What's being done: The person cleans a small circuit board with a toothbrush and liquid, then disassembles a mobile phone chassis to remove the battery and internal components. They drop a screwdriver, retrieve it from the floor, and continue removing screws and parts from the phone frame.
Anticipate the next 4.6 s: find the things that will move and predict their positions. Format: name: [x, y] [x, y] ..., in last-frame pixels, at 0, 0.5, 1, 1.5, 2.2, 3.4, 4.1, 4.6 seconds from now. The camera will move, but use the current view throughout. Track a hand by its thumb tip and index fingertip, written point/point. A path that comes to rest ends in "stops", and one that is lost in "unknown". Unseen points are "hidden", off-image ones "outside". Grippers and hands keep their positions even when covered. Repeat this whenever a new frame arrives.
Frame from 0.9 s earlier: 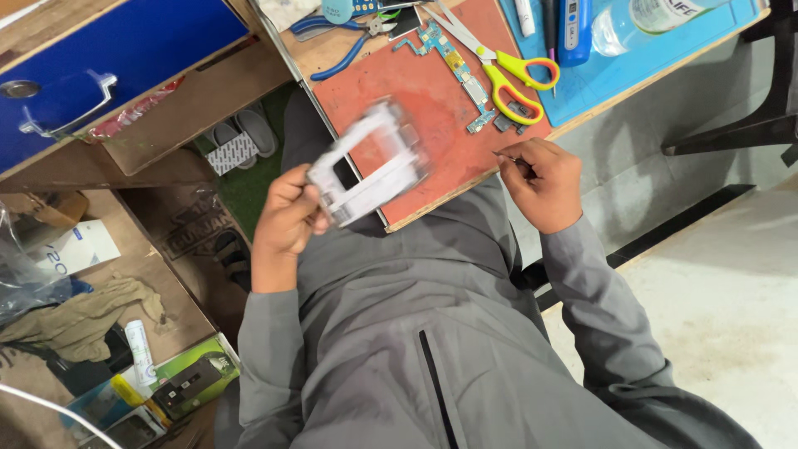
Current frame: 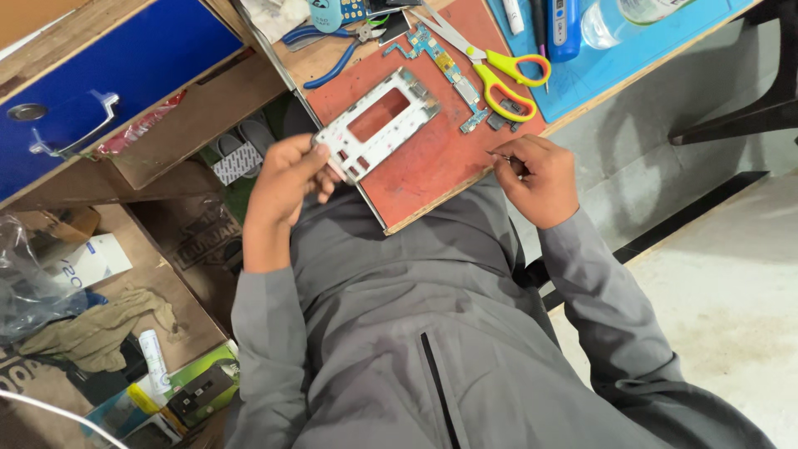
long narrow blue circuit board: [450, 70] [445, 85] [434, 90] [396, 146] [414, 165] [415, 158] [405, 153] [401, 144]
small thin metal piece: [497, 155] [493, 159] [492, 159] [497, 141] [492, 143] [479, 136] hidden hidden
left hand: [326, 146]/[335, 160] [426, 46]/[420, 63] [396, 95]/[387, 79] [370, 182]/[349, 172] [371, 164]/[361, 169] [425, 110]/[420, 108] [395, 119]/[397, 98] [392, 121]/[398, 93]
right hand: [500, 162]/[497, 156] [496, 166]/[493, 160] [492, 165]/[492, 161] [500, 147]/[500, 143] [502, 145]/[493, 140] [476, 150]/[474, 124] [440, 165]/[419, 136] [455, 153]/[443, 128]

